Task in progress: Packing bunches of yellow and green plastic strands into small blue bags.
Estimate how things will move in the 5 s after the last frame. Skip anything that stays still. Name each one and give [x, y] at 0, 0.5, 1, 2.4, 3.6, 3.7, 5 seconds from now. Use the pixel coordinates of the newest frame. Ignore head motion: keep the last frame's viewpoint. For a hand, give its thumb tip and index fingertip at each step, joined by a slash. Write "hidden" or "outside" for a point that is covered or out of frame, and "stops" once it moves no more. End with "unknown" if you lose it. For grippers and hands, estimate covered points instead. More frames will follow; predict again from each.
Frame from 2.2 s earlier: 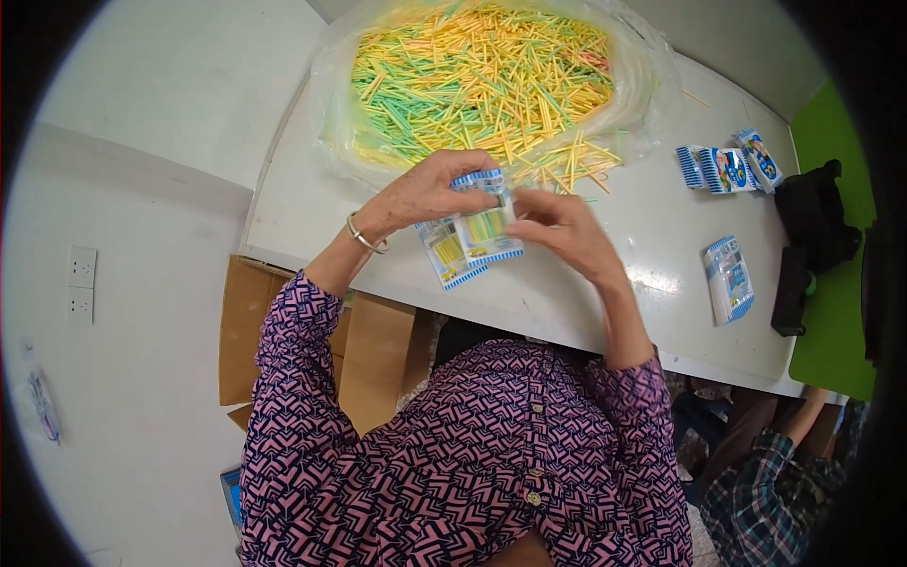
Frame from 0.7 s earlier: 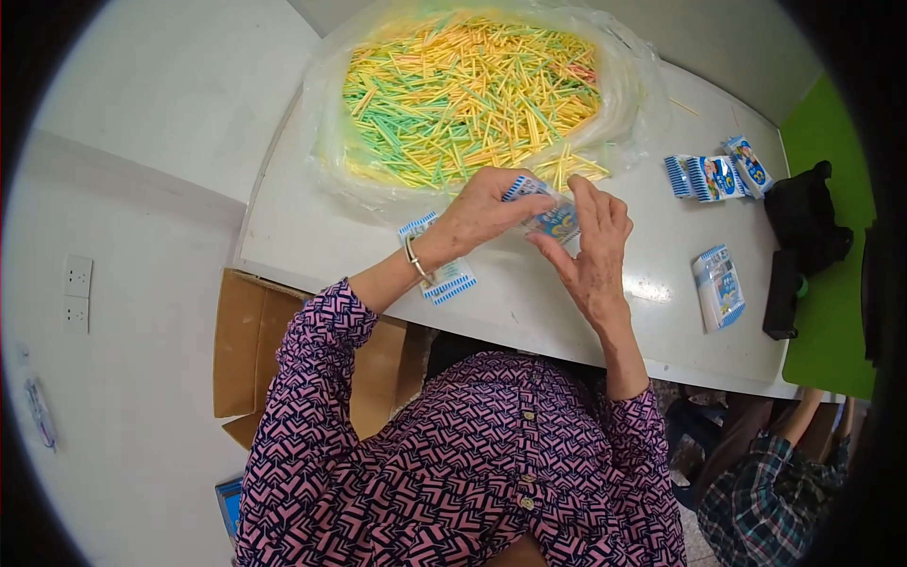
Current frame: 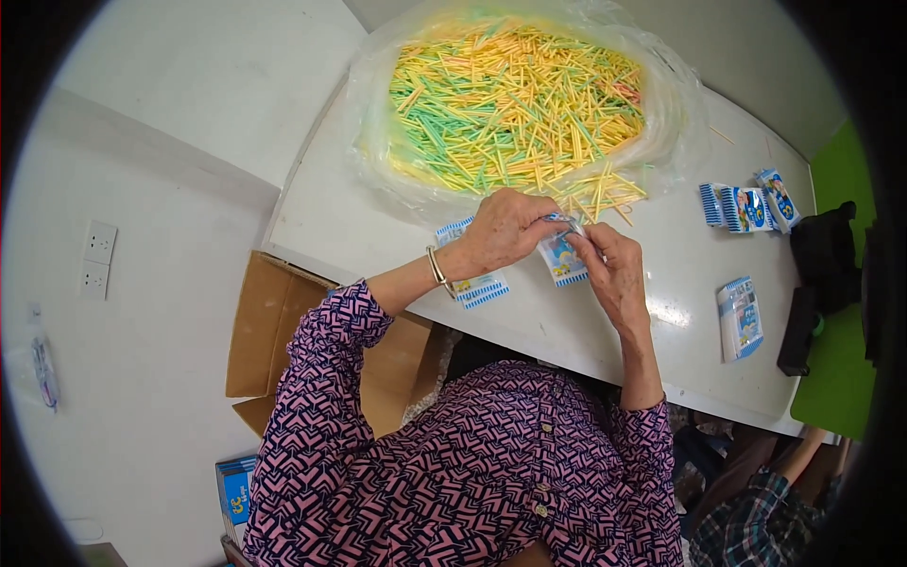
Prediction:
small blue bag: [563, 251] [556, 250] [543, 247] [579, 188] [581, 113] [583, 115] [575, 165]
bunch of yellow and green strands: hidden hidden hidden [424, 62] [503, 95] stops
left hand: [555, 229]/[555, 221] [403, 127]/[404, 124] [401, 152]/[399, 146] [430, 74]/[425, 73] [510, 82]/[520, 90] [510, 83]/[518, 92] [514, 100]/[498, 95]
right hand: [574, 242]/[582, 243] [572, 245]/[582, 256] [563, 244]/[572, 252] [581, 194]/[571, 202] [584, 119]/[579, 111] [585, 123]/[580, 115] [580, 166]/[570, 173]

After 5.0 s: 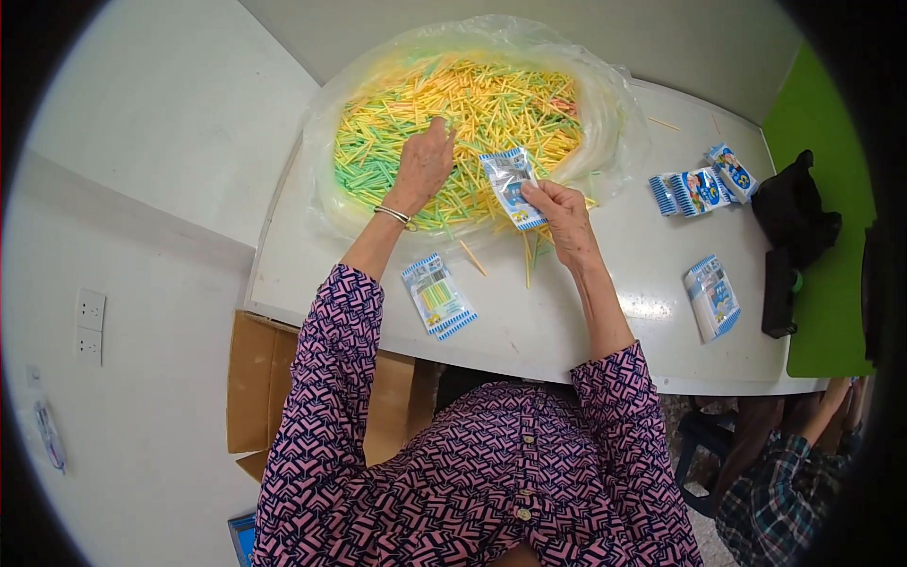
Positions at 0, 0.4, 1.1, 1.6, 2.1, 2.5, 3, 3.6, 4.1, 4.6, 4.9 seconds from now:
small blue bag: [514, 189] [508, 206] [511, 223] [509, 229] [494, 226] [483, 262] [429, 296] stops
small blue bag: hidden hidden hidden hidden [709, 296] [709, 296] [705, 281] [596, 235] [526, 259] [501, 262] [500, 266]
bunch of yellow and green strands: [441, 128] [444, 133] [471, 168] [486, 185] [494, 233] [482, 266] hidden hidden hidden hidden hidden
left hand: [455, 136]/[440, 134] [450, 112]/[463, 125] [481, 148]/[512, 162] [496, 179]/[511, 172] [496, 204]/[503, 176] [485, 244]/[492, 223] [438, 275]/[442, 243] [574, 245]/[572, 229] [525, 235]/[526, 224] [469, 213]/[466, 197] [363, 187]/[364, 169]
right hand: [524, 187]/[516, 195] [518, 203]/[512, 209] [520, 219]/[511, 227] [520, 223]/[507, 217] [507, 220]/[496, 211] [496, 278]/[491, 271] [713, 278]/[728, 274] [598, 249]/[611, 229] [540, 249]/[544, 243] [527, 252]/[531, 264] [527, 254]/[536, 271]

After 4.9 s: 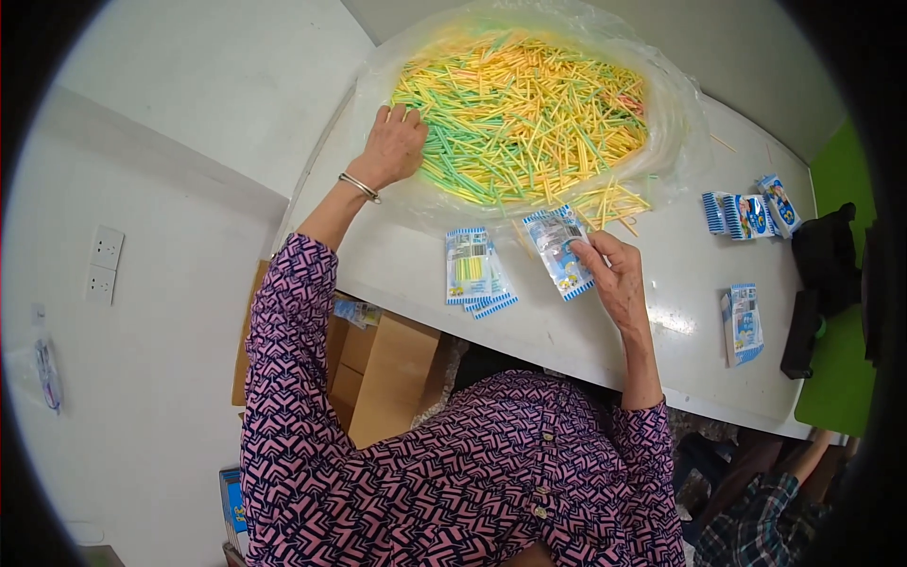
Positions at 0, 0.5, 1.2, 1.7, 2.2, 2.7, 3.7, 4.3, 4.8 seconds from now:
small blue bag: [561, 252] [566, 250] [585, 188] [585, 196] [579, 219] [586, 238] [574, 221] [511, 242] [468, 268]
bunch of green strands: hidden [417, 127] [515, 141] [512, 122] [539, 127] [568, 170] [567, 227] [506, 252] hidden
left hand: [416, 149]/[419, 132] [416, 130]/[416, 119] [513, 116]/[521, 121] [525, 113]/[530, 120] [553, 111]/[563, 131] [588, 168]/[596, 191] [572, 211]/[572, 175] [523, 233]/[526, 220] [499, 241]/[506, 207]
right hand: [579, 245]/[585, 264] [582, 242]/[582, 259] [589, 188]/[580, 184] [588, 194]/[579, 193] [583, 219]/[574, 229] [585, 234]/[572, 235] [583, 222]/[570, 208] [651, 262]/[665, 240] [757, 309]/[761, 308]

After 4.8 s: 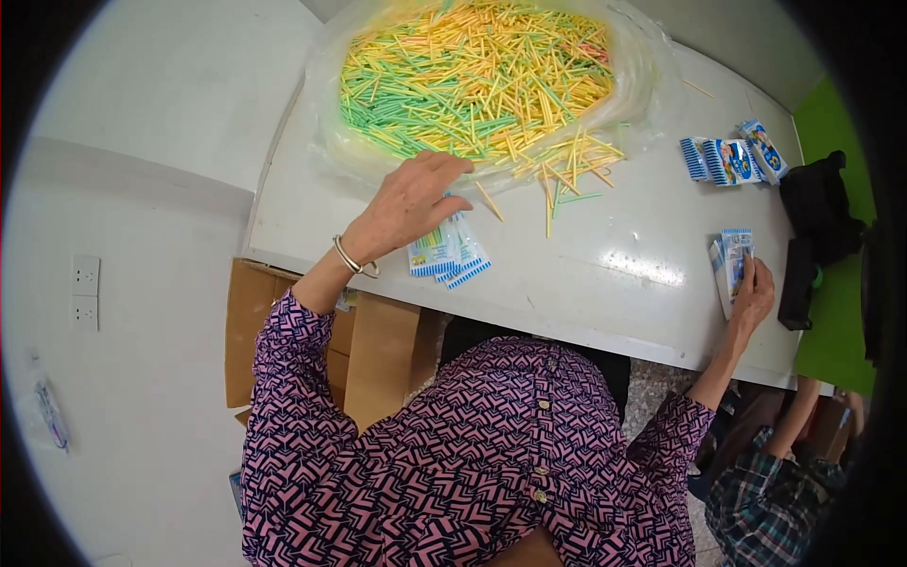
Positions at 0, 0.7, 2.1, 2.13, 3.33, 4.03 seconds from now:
small blue bag: [737, 261] [559, 199] [537, 204] [539, 203] [546, 93] [541, 155]
bunch of green strands: hidden hidden hidden hidden [474, 79] [507, 80]
left hand: [465, 206]/[469, 168] [549, 185]/[549, 181] [385, 111]/[388, 96] [385, 111]/[387, 96] [484, 59]/[494, 67] [523, 70]/[538, 87]
right hand: [750, 261]/[755, 259] [574, 195]/[570, 193] [557, 200]/[556, 216] [558, 199]/[557, 215] [559, 97]/[545, 95] [556, 156]/[540, 160]

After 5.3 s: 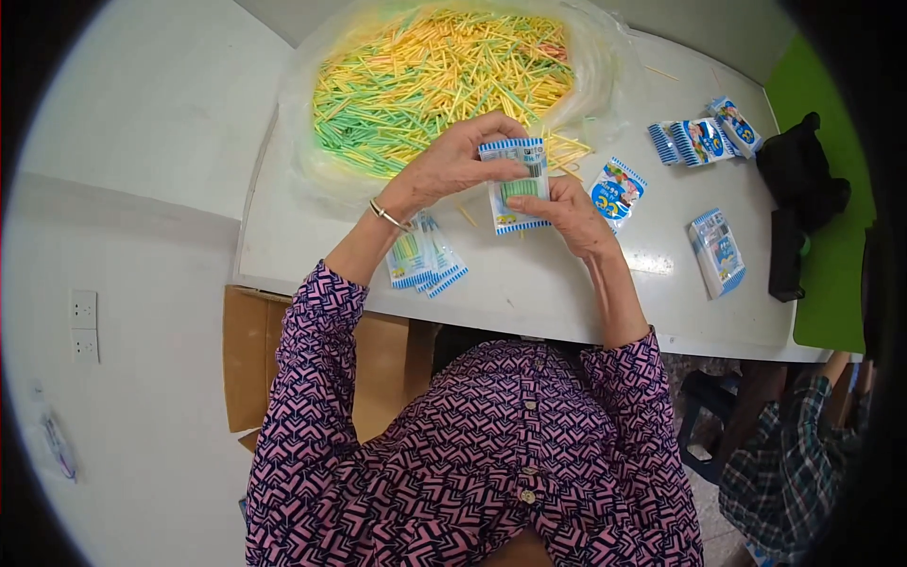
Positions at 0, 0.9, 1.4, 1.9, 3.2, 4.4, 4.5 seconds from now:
small blue bag: [516, 186] [441, 205] [408, 243] stops
small blue bag: [615, 194] [615, 194] [623, 197] [566, 192] [541, 228] [633, 190] [633, 190]
bunch of green strands: [519, 191] [447, 215] hidden hidden hidden hidden hidden
left hand: [524, 169]/[530, 146] [443, 197]/[444, 170] [432, 218]/[434, 177] [570, 172]/[561, 173] [528, 202]/[529, 190] [548, 159]/[554, 147] [550, 155]/[556, 143]
right hand: [512, 205]/[505, 198] [598, 179]/[611, 173] [631, 203]/[644, 207] [590, 214]/[591, 206] [556, 220]/[559, 230] [641, 190]/[637, 210] [641, 190]/[637, 210]

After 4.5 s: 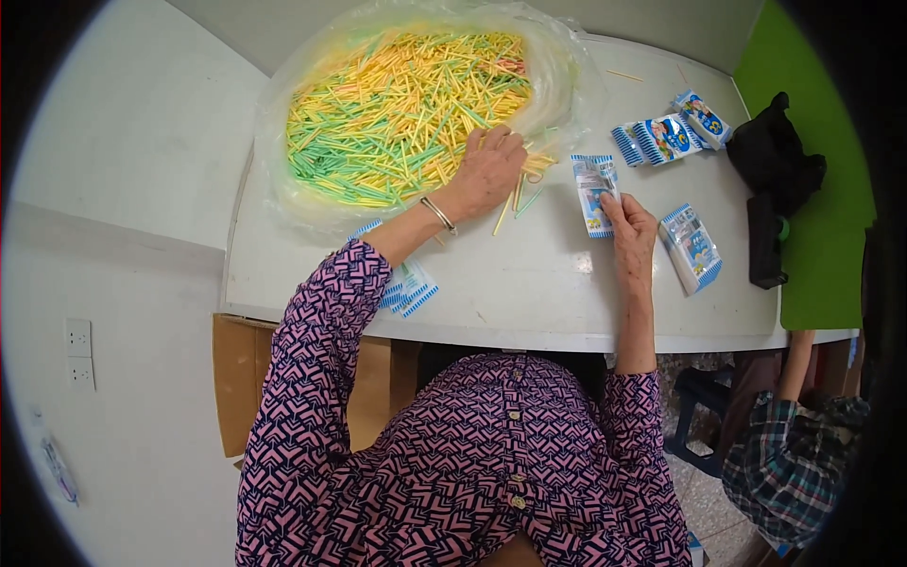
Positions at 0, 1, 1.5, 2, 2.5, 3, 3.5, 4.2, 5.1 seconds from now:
small blue bag: [597, 194] [589, 169] [594, 170] [596, 172] [593, 172] [591, 177] [530, 142] [426, 90] [429, 125]
bunch of yellow strands: hidden hidden hidden hidden hidden hidden [370, 100] [376, 121] [394, 137]
left hand: [514, 169]/[519, 156] [515, 199]/[525, 182] [435, 132]/[445, 116] [442, 136]/[459, 117] [458, 143]/[483, 123] [444, 141]/[455, 126] [379, 92]/[385, 96] [383, 100]/[394, 100] [387, 101]/[393, 101]
right hand: [605, 193]/[603, 214] [593, 171]/[601, 194] [600, 169]/[602, 191] [599, 174]/[601, 189] [598, 175]/[601, 192] [595, 177]/[597, 191] [535, 142]/[529, 149] [423, 93]/[407, 97] [442, 119]/[440, 117]

